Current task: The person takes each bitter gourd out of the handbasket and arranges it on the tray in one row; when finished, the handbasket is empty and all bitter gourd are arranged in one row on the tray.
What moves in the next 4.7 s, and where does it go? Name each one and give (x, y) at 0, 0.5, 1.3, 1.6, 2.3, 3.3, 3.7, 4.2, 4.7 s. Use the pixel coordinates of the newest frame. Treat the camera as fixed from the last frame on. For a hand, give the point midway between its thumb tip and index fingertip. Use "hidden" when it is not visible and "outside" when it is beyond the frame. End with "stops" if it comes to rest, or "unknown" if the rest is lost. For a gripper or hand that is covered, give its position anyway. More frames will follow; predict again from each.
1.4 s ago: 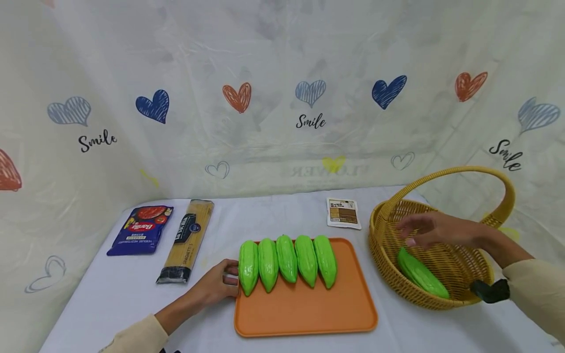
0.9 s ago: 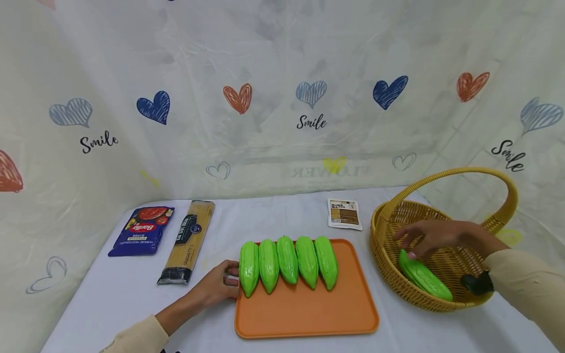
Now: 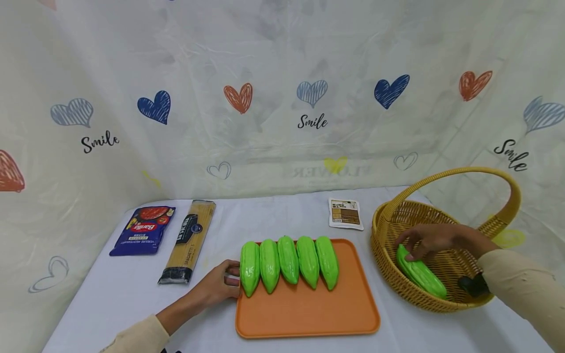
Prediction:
green bitter gourd: (421, 274) (423, 275) (423, 256) (426, 250) (433, 249) (403, 257) (383, 252) (358, 249) (344, 257)
right hand: (411, 254) (423, 264) (421, 248) (423, 239) (425, 238) (413, 255) (394, 249) (372, 249) (355, 241)

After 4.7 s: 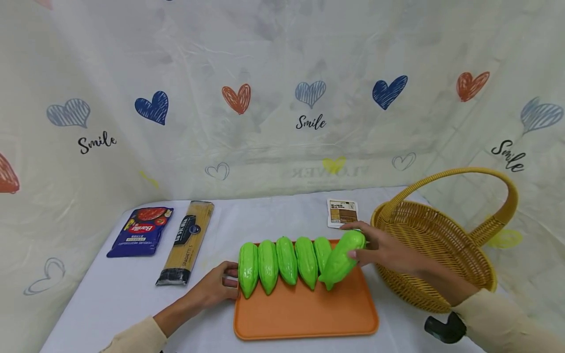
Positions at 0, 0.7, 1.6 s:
right hand: (353, 242) (341, 242) (346, 235)

